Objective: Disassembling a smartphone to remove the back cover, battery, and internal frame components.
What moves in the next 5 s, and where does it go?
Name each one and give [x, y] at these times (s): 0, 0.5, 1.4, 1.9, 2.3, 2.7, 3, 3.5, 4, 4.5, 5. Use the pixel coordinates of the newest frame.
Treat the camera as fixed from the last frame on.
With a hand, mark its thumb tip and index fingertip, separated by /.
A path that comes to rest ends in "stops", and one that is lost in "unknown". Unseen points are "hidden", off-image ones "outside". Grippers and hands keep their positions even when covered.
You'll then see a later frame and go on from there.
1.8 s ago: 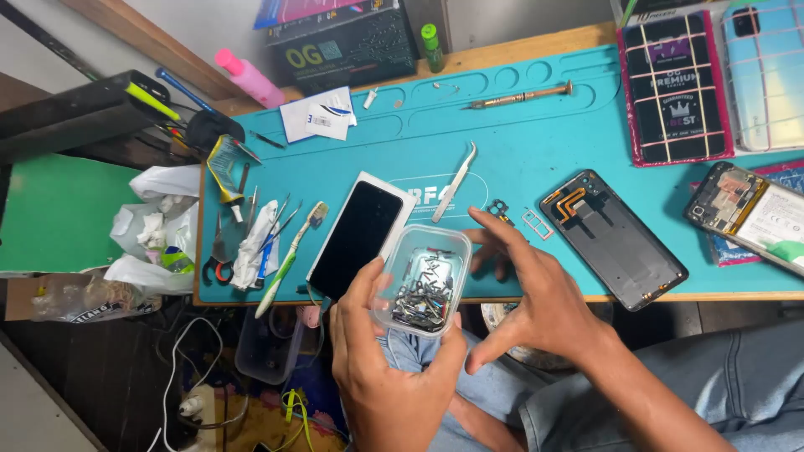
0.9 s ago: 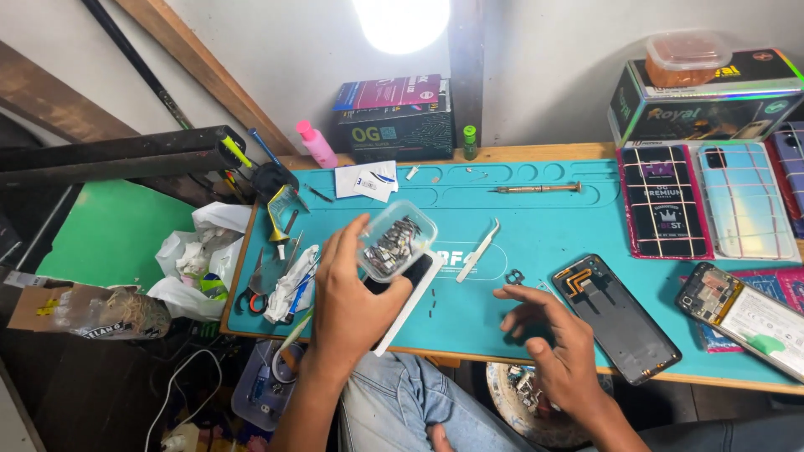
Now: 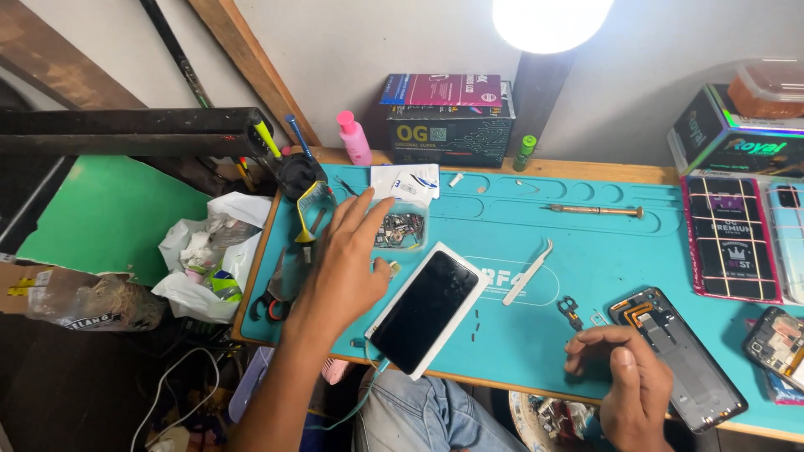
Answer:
black Vivo phone back cover: [680, 359] [672, 358] [676, 372] [667, 389] [664, 385] [670, 394] [667, 394] [666, 396] [666, 397] [671, 402] [669, 407]
left hand: [375, 259]/[391, 200] [514, 397]/[517, 397] [519, 397]/[524, 400] [478, 372]/[484, 363] [468, 348]/[474, 341] [455, 345]/[462, 337] [462, 346]/[470, 336] [470, 332]/[476, 323] [477, 330]/[481, 327] [479, 332]/[479, 324] [566, 370]/[565, 365]
right hand: [621, 347]/[581, 343] [685, 395]/[708, 362] [703, 432]/[744, 369] [743, 407]/[735, 343] [755, 400]/[718, 342] [769, 423]/[722, 348] [762, 424]/[720, 349] [763, 425]/[719, 350] [764, 426]/[719, 351] [779, 431]/[729, 352] [788, 436]/[725, 354]

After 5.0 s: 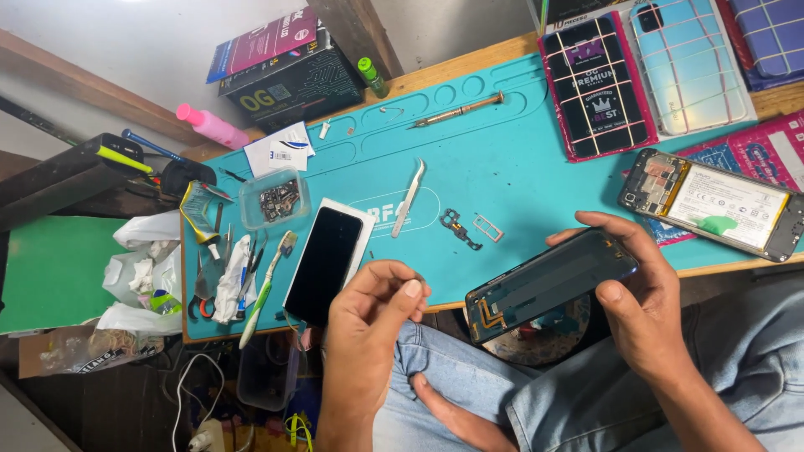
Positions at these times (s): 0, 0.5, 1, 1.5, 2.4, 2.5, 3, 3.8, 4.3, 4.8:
black Vivo phone back cover: [550, 284] [552, 290] [562, 300] [571, 308] [570, 310] [571, 311] [574, 319] [570, 320] [563, 280] [479, 292]
left hand: [419, 285]/[419, 280] [455, 309]/[463, 300] [486, 300]/[499, 302] [513, 287]/[525, 281] [505, 286]/[521, 285] [506, 287]/[521, 286] [505, 296]/[520, 294] [503, 295]/[522, 296] [412, 247]/[423, 221] [475, 283]/[476, 254]
right hand: [604, 284]/[581, 217] [611, 292]/[584, 220] [616, 308]/[583, 227] [636, 308]/[584, 232] [635, 311]/[582, 234] [635, 315]/[581, 234] [635, 325]/[579, 240] [633, 322]/[577, 241] [636, 304]/[608, 235] [538, 387]/[541, 268]

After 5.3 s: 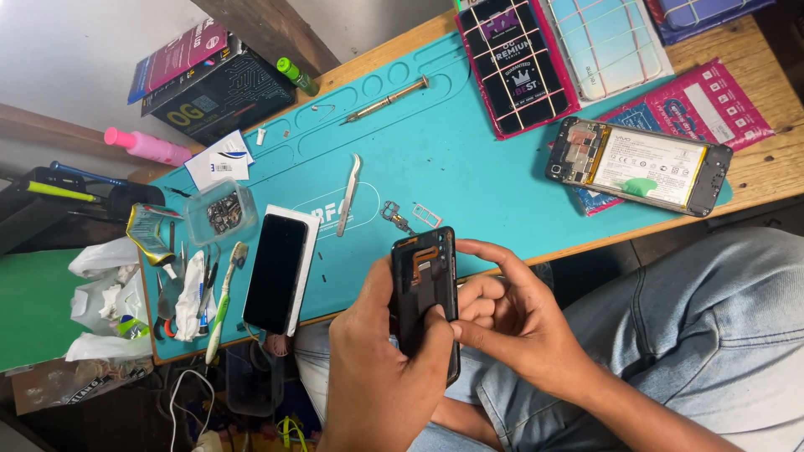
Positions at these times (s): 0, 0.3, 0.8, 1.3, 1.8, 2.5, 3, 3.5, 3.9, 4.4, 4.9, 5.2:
black Vivo phone back cover: [425, 305] [413, 311] [375, 345] [428, 335] [460, 302] [439, 290] [432, 298] [452, 298] [455, 299] [438, 281] [438, 301] [419, 314]
left hand: [428, 317]/[430, 269] [433, 298]/[415, 263] [403, 321]/[401, 261] [454, 323]/[464, 274] [475, 288]/[510, 235] [469, 267]/[442, 231] [457, 262]/[425, 238] [451, 316]/[461, 268] [448, 327]/[472, 276] [461, 335]/[460, 289] [413, 331]/[452, 290] [388, 354]/[438, 303]
right hand: [451, 331]/[454, 246] [443, 345]/[448, 254] [467, 352]/[453, 270] [526, 302]/[488, 259] [563, 272]/[516, 240] [474, 303]/[475, 250] [461, 316]/[464, 247] [475, 301]/[473, 228] [471, 300]/[469, 242] [463, 288]/[478, 237] [455, 293]/[461, 212] [442, 287]/[446, 224]

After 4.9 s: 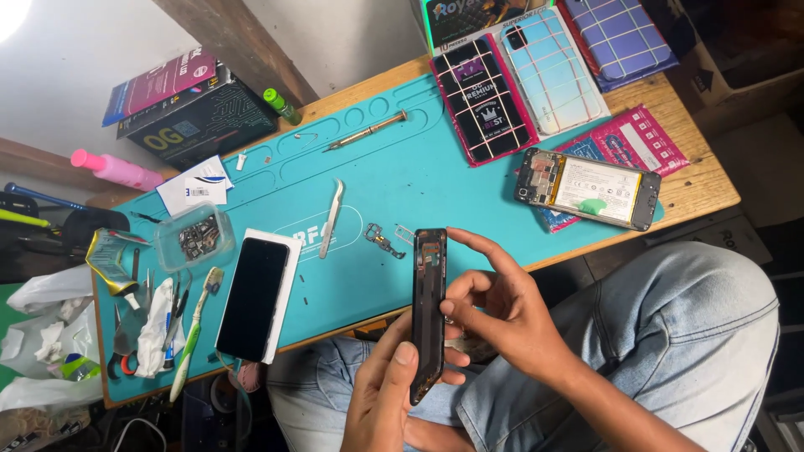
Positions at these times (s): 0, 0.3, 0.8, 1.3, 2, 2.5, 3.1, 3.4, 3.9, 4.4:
black Vivo phone back cover: [428, 314] [411, 327] [370, 313] [391, 300] [391, 319] [407, 333] [421, 333] [423, 331] [419, 329] [392, 314]
opened smartphone body with battery: [587, 190] [587, 190] [584, 184] [587, 183] [494, 293] [456, 308] [457, 317] [458, 318] [458, 318] [432, 322]
left hand: [409, 342]/[440, 304] [387, 365]/[428, 316] [379, 357]/[358, 306] [397, 347]/[380, 302] [409, 366]/[375, 317] [428, 381]/[378, 330] [442, 382]/[389, 330] [445, 380]/[391, 330] [443, 382]/[389, 332] [395, 374]/[397, 322]
right hand: [444, 305]/[446, 230] [431, 300]/[432, 241] [579, 204]/[602, 128] [580, 225]/[586, 150] [486, 302]/[495, 245] [430, 307]/[418, 273] [454, 291]/[427, 267] [457, 290]/[427, 273] [458, 284]/[427, 273] [438, 319]/[423, 266]

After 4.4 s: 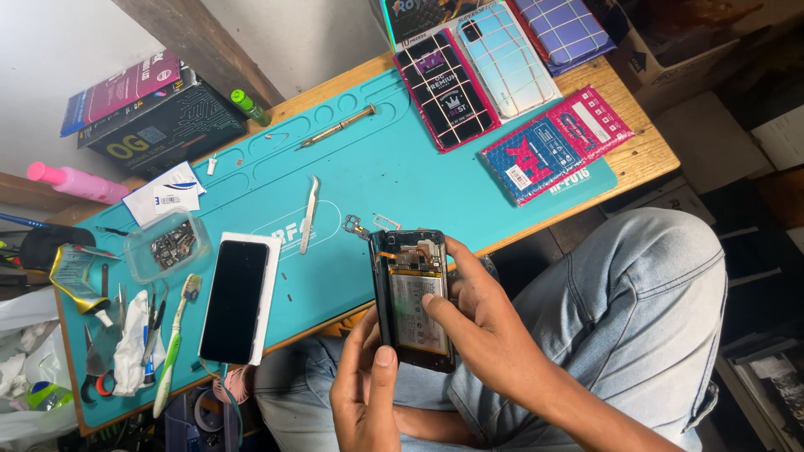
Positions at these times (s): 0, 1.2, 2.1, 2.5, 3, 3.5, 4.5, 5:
black Vivo phone back cover: [379, 295] [415, 303] [425, 353] [451, 287] [446, 291] [470, 342] [425, 392] [413, 374]
opened smartphone body with battery: [418, 301] [417, 303] hidden hidden hidden [467, 346] [425, 392] [413, 376]
left hand: [388, 349]/[384, 304] [454, 340]/[400, 307] [375, 284]/[377, 321] [421, 348]/[432, 362] [445, 358]/[460, 370] [402, 390]/[355, 300] [385, 414]/[381, 402] [347, 394]/[351, 380]
right hand: [424, 291]/[406, 244] [420, 282]/[412, 247] [419, 317]/[400, 289] [462, 247]/[447, 223] [461, 255]/[448, 226] [431, 301]/[415, 294] [428, 411]/[421, 390] [427, 386]/[418, 363]

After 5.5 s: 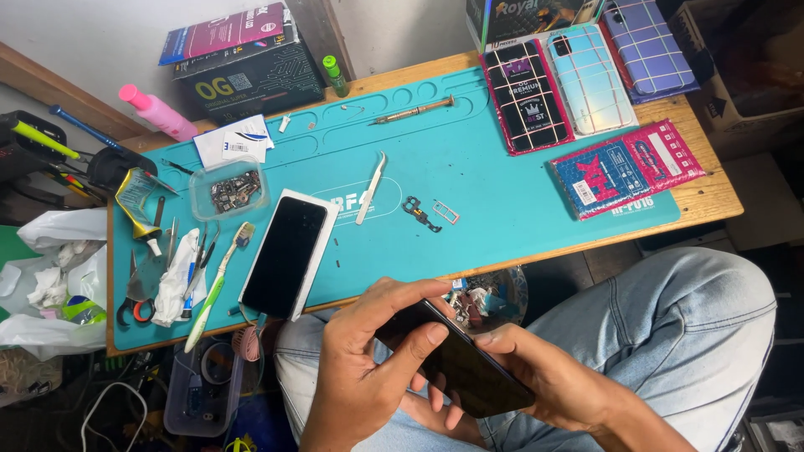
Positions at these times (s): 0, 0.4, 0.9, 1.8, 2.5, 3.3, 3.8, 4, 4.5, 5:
black Vivo phone back cover: [471, 345] [468, 333] hidden hidden [499, 405] hidden hidden hidden hidden hidden
opened smartphone body with battery: [455, 358] [453, 347] [453, 344] [464, 344] [497, 408] [475, 340] [471, 316] [472, 315] [471, 317] [476, 327]
left hand: [437, 325]/[450, 288] [440, 310]/[451, 274] [440, 309]/[452, 279] [432, 296]/[442, 258] [467, 375]/[472, 353] [417, 325]/[404, 256] [434, 304]/[414, 245] [433, 303]/[413, 247] [433, 306]/[413, 249] [425, 305]/[424, 263]
right hand: [477, 339]/[436, 395] [476, 327]/[432, 379] [476, 318]/[429, 376] [493, 298]/[424, 354] [489, 379]/[461, 354] [492, 318]/[444, 288] [513, 301]/[444, 329] [510, 299]/[444, 334] [512, 298]/[446, 327] [470, 310]/[450, 268]

